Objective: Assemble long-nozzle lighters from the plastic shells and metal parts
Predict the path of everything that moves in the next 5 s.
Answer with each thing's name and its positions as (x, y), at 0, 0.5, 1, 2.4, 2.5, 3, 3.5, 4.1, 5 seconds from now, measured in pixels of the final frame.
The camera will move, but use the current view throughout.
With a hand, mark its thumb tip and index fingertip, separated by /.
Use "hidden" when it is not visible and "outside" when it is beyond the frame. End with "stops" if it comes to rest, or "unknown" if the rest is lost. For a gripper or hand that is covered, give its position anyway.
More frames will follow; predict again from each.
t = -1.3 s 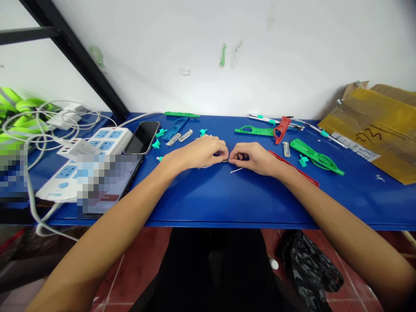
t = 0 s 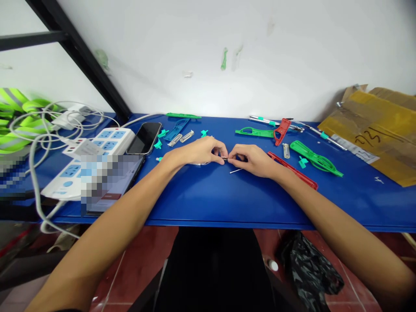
metal nozzle tube with teal collar and white wire: (200, 163) (199, 157) (200, 155) (201, 152) stops
left hand: (224, 163)/(226, 160) (223, 161)/(227, 159) (225, 155)/(230, 155) (228, 150)/(230, 152) (229, 150)/(231, 152) (229, 154)/(232, 150) (229, 149)/(232, 148) (230, 149)/(233, 149) (229, 145)/(233, 147)
right hand: (229, 161)/(230, 162) (229, 161)/(231, 162) (230, 156)/(231, 158) (231, 153)/(232, 157) (231, 152)/(232, 156) (231, 150)/(233, 153) (232, 148)/(233, 149) stops

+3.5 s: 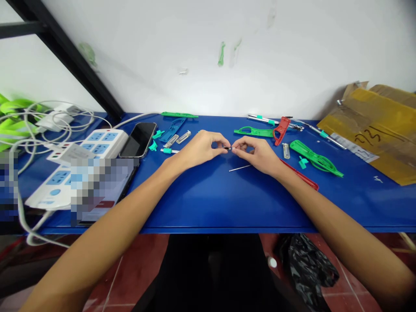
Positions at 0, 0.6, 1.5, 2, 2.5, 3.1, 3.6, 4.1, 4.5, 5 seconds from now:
left hand: (227, 151)/(230, 150) (229, 151)/(232, 150) (228, 147)/(232, 149) (227, 146)/(234, 143) (225, 145)/(235, 127) (199, 160)/(200, 152) (202, 154)/(202, 155) (206, 152)/(207, 152) (208, 151)/(208, 154) (208, 157)/(209, 152)
right hand: (230, 150)/(231, 150) (232, 149)/(229, 151) (232, 149)/(229, 150) (232, 148)/(228, 149) (231, 146)/(227, 147) (226, 157)/(223, 151) (225, 156)/(222, 156) (227, 157)/(224, 150) (231, 155)/(225, 153) (231, 156)/(226, 156)

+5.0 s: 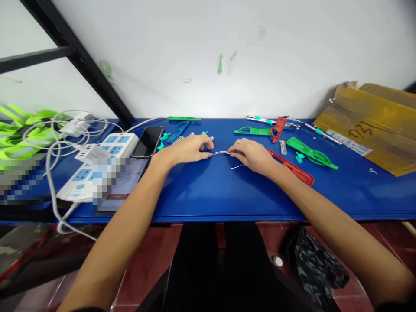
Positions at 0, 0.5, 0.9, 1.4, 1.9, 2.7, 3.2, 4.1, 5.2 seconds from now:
green plastic lighter shell half: (315, 155) (315, 155) (315, 155) (315, 155) (315, 155) (315, 155) (315, 155) (315, 155) (243, 165)
left hand: (211, 155)/(211, 151) (215, 154)/(216, 155) (214, 152)/(214, 153) (217, 152)/(217, 152) (211, 151)/(213, 156) (216, 157)/(215, 158) (214, 155)/(214, 157) (218, 150)/(217, 152) (211, 132)/(210, 135)
right hand: (232, 153)/(227, 154) (231, 153)/(226, 153) (231, 153)/(226, 154) (231, 153)/(227, 153) (231, 153)/(227, 155) (229, 155)/(227, 156) (228, 157)/(227, 158) (253, 132)/(247, 130) (240, 149)/(241, 132)

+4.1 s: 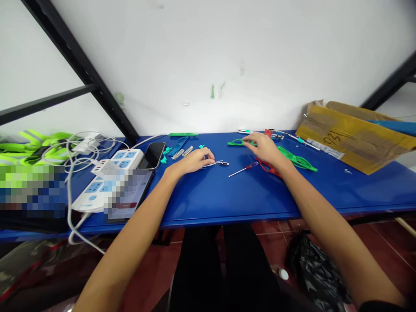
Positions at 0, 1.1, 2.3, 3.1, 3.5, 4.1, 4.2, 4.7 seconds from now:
metal nozzle tube with teal collar and white wire: (203, 166) (197, 167) (196, 169) (184, 181) (182, 176) (185, 181) stops
green plastic lighter shell half: (298, 160) (233, 170) (211, 175) (211, 177) (210, 176) (213, 178) (213, 178) (215, 175)
left hand: (214, 161)/(213, 162) (207, 145)/(207, 148) (203, 167)/(204, 169) (190, 179)/(194, 180) (189, 173)/(192, 177) (192, 180)/(196, 179) stops
right hand: (243, 144)/(238, 142) (232, 157)/(232, 144) (215, 182)/(215, 180) (214, 175)/(210, 175) (214, 182)/(207, 166) (214, 183)/(207, 170) (215, 182)/(209, 171) (217, 182)/(214, 178)

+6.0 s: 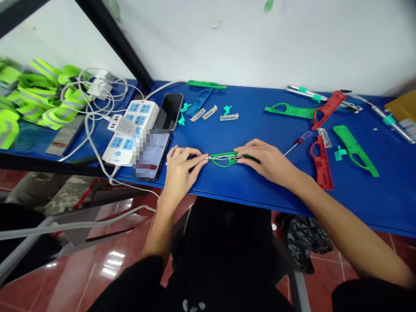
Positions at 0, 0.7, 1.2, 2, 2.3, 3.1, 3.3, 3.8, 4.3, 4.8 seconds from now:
metal nozzle tube with teal collar and white wire: (201, 159) (201, 159) (203, 158) (206, 156) (206, 157) (206, 152) stops
left hand: (206, 160)/(210, 157) (206, 160)/(209, 156) (215, 151)/(216, 158) (216, 151)/(218, 155) (216, 151)/(217, 157) (217, 146)/(214, 147) (224, 147)/(222, 151) (225, 147)/(230, 151) (227, 152)/(230, 152) (226, 151)/(222, 154)

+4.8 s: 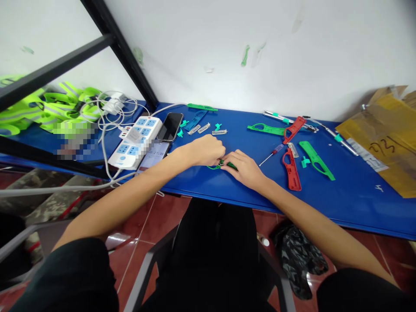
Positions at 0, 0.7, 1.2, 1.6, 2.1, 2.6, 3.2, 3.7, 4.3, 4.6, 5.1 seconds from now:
left hand: (216, 158)/(213, 162) (216, 158)/(216, 160) (219, 158)/(218, 160) (217, 152)/(215, 152) (203, 162)/(204, 163) (204, 164)/(207, 163) (205, 165)/(207, 162) (207, 164)/(208, 163) (214, 163)/(217, 164) stops
right hand: (220, 167)/(222, 168) (221, 167)/(223, 169) (221, 168)/(223, 169) (221, 167)/(224, 168) (224, 166)/(223, 167) (228, 165)/(224, 166) stops

